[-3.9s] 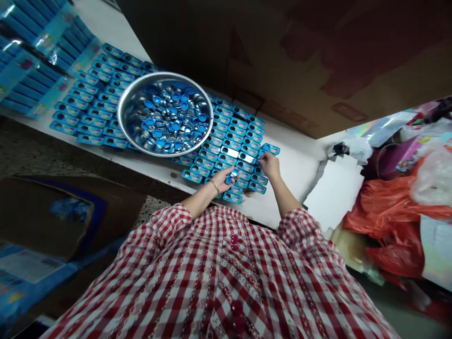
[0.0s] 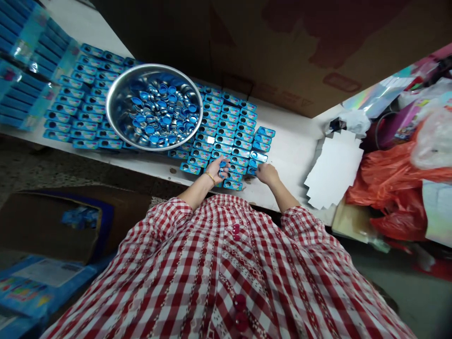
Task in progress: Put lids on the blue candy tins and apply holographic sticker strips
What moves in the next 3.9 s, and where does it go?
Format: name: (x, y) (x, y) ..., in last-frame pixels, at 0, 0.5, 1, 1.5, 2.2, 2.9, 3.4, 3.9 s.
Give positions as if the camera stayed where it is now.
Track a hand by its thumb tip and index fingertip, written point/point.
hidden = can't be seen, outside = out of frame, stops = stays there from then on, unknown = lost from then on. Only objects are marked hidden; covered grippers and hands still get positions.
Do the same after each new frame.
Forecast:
handful of blue round lids: (223, 167) (223, 166) (220, 166) (217, 174) (200, 186) (193, 186) (193, 183) (197, 183)
left hand: (224, 155)/(229, 161) (223, 154)/(227, 159) (221, 157)/(224, 160) (216, 163)/(220, 166) (198, 175)/(201, 178) (197, 175)/(200, 177) (194, 173)/(199, 174) (200, 171)/(206, 172)
right hand: (257, 170)/(257, 170) (251, 172)/(253, 164) (221, 174)/(213, 172) (220, 178)/(216, 177) (230, 184)/(229, 182) (202, 182)/(202, 179) (230, 174)/(232, 168) (224, 174)/(230, 166)

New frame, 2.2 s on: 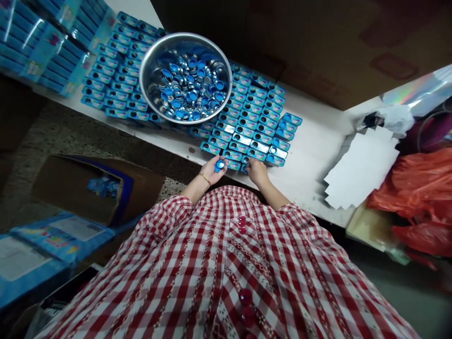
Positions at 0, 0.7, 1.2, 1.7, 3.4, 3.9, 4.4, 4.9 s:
handful of blue round lids: (220, 166) (213, 165) (213, 163) (217, 162) (222, 156) (227, 152) hidden hidden
left hand: (218, 155)/(222, 158) (218, 155)/(221, 156) (215, 152)/(220, 154) (221, 151)/(228, 153) (223, 136)/(233, 149) (222, 129)/(235, 139) (219, 131)/(228, 138) (193, 127)/(201, 130)
right hand: (248, 169)/(248, 167) (223, 162)/(222, 160) (249, 159)/(252, 154) (244, 159)/(249, 151) unknown

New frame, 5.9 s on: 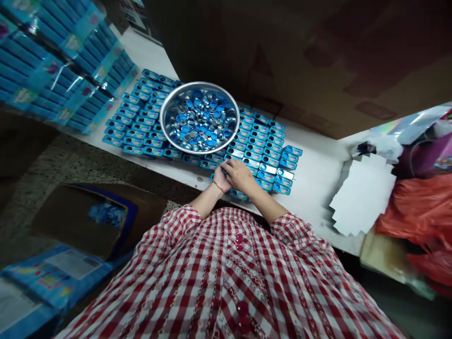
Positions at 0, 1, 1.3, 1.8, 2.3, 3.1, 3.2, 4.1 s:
handful of blue round lids: (226, 172) (247, 169) (239, 166) (239, 163) (244, 165) (244, 161) (243, 160) (241, 157)
left hand: (226, 161)/(233, 162) (248, 159)/(251, 160) (243, 157)/(245, 158) (242, 155)/(245, 154) (252, 156)/(252, 155) (250, 150)/(248, 154) (249, 149)/(246, 155) (242, 148)/(244, 150)
right hand: (228, 172)/(221, 166) (257, 155)/(255, 156) (271, 154)/(273, 156) (265, 160)/(271, 153) (248, 159)/(248, 160) unknown

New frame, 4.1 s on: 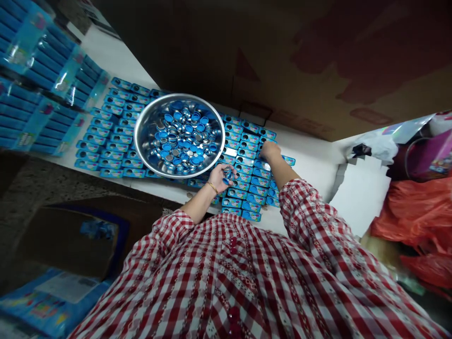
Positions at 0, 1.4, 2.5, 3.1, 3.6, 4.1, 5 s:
handful of blue round lids: (229, 175) (230, 174) (232, 166) (234, 164) (232, 167) stops
left hand: (229, 165)/(232, 167) (236, 160)/(233, 164) (233, 160)/(235, 158) (235, 157)/(238, 155) (234, 162)/(234, 159) (232, 161)/(234, 157) (232, 158)/(234, 154)
right hand: (260, 156)/(264, 147) (259, 145)/(265, 140) (261, 139)/(268, 133) (250, 146)/(247, 146) (269, 131)/(268, 127) (259, 133)/(264, 129) (252, 124)/(253, 123)

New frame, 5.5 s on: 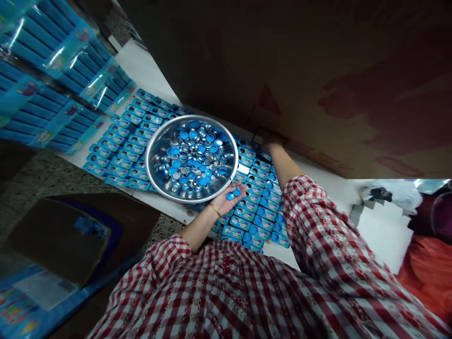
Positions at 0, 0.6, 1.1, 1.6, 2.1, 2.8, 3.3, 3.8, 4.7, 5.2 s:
handful of blue round lids: (233, 194) (242, 191) (235, 197) (235, 193) (231, 203) (230, 207) hidden hidden hidden hidden
handful of blue round lids: hidden hidden hidden hidden hidden hidden hidden hidden (188, 162) (200, 205)
left hand: (236, 189)/(239, 184) (242, 186)/(244, 177) (238, 190)/(240, 183) (231, 181)/(242, 182) (231, 186)/(240, 189) (224, 189)/(238, 192) (219, 192)/(231, 194) (211, 201)/(220, 203) (157, 194)/(153, 191) (203, 195)/(211, 195)
right hand: (259, 152)/(263, 143) (243, 189)/(241, 188) (259, 164)/(260, 158) (244, 176)/(243, 173) (257, 171)/(258, 163) (247, 181)/(246, 175) (246, 191)/(244, 189) (251, 179)/(257, 170) (185, 170)/(187, 158) (197, 212)/(195, 204)

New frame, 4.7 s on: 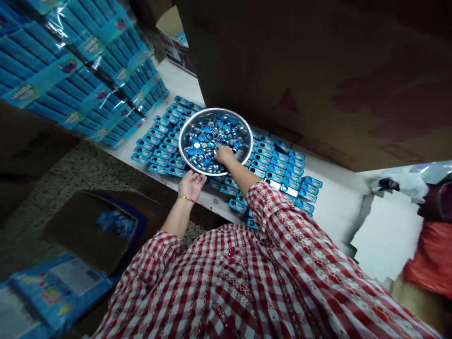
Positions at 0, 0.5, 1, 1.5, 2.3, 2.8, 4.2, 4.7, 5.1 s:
handful of blue round lids: (218, 153) (234, 185) (246, 192) (243, 193) (247, 190) (252, 190) (251, 196) (243, 193) (247, 197)
left hand: (200, 175)/(197, 172) (236, 178)/(243, 177) (249, 187)/(252, 185) (245, 189)/(247, 187) (250, 188)/(252, 182) (256, 188)/(258, 184) (256, 192)/(253, 191) (245, 189)/(248, 185) (251, 192)/(251, 189)
right hand: (216, 160)/(217, 150) (234, 189)/(230, 184) (266, 192)/(264, 183) (276, 176)/(273, 174) (267, 174)/(269, 169) (252, 186)/(250, 183) (256, 193)/(256, 191) (266, 188)/(267, 182) (264, 189)/(266, 182)

